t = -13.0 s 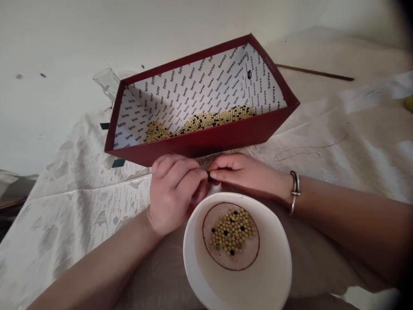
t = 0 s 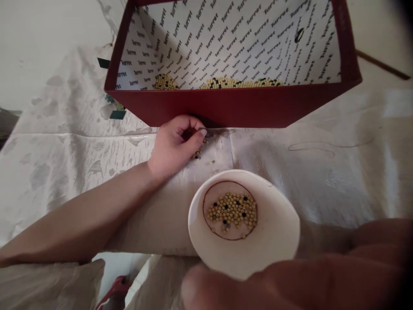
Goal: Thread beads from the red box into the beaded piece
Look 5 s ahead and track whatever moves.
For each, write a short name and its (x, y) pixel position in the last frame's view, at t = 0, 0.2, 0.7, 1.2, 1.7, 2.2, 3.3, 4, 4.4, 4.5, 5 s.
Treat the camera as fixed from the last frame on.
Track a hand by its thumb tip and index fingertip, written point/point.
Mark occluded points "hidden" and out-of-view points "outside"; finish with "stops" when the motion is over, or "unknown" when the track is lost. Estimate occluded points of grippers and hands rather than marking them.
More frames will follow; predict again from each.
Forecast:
left hand: (203, 133)/(202, 133) (204, 133)/(203, 135) (201, 134)/(202, 135) (198, 133)/(199, 134) (195, 132)/(196, 133) (198, 135)/(200, 138) (201, 132)/(200, 139) stops

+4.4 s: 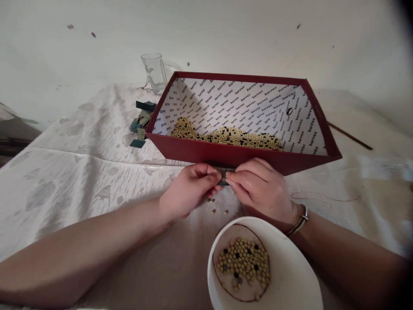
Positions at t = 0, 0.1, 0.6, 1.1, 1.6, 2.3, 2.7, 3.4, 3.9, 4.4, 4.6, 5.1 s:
small dark green piece: (223, 179) (222, 180) (221, 181) (222, 180) (222, 180) (223, 180) (226, 179) (217, 167) (220, 170) (223, 171) (223, 172) (227, 180)
small yellow bead: (225, 176) (223, 176) hidden hidden hidden (226, 181) (250, 237) hidden hidden hidden hidden hidden
left hand: (224, 176)/(220, 180) (224, 175)/(220, 180) (224, 175)/(221, 180) (224, 175)/(220, 181) (223, 177)/(221, 182) (224, 177)/(220, 181) (223, 176)/(218, 179) (211, 164)/(209, 168) (214, 167)/(214, 172) (216, 169)/(217, 173) (216, 170)/(216, 174) (225, 178)/(224, 183)
right hand: (230, 182)/(228, 183) (230, 182)/(227, 183) (229, 182)/(225, 180) (228, 181)/(224, 178) (229, 181)/(227, 181) (231, 181)/(230, 181) (256, 235)/(260, 242) (235, 184)/(224, 176) (230, 181)/(230, 181) (231, 182)/(230, 181) (235, 185)/(232, 184) (235, 182)/(233, 187)

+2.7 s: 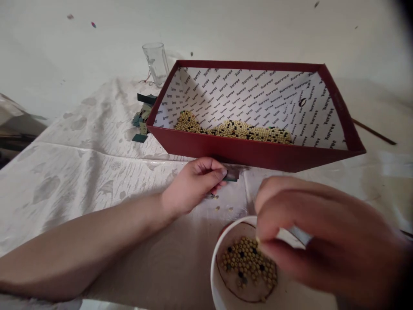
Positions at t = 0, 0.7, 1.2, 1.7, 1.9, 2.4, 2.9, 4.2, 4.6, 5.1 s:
small dark green piece: (231, 175) (222, 163) (225, 166) (227, 166) (227, 168) (231, 176) (231, 175) (229, 172) (225, 167) (227, 169)
left hand: (228, 172)/(223, 175) (214, 160)/(213, 163) (218, 163)/(218, 168) (221, 165)/(221, 169) (220, 165)/(220, 170) (230, 174)/(228, 179) (229, 172)/(225, 178) (223, 167)/(219, 173) (219, 163)/(218, 169) (222, 164)/(220, 170)
right hand: (264, 237)/(269, 245) (240, 181)/(229, 172) (234, 177)/(234, 178) (236, 178)/(234, 177) (240, 181)/(237, 180) (240, 179)/(238, 183) (239, 178)/(239, 181) (258, 218)/(251, 219) (230, 205)/(218, 204) (221, 196)/(221, 200)

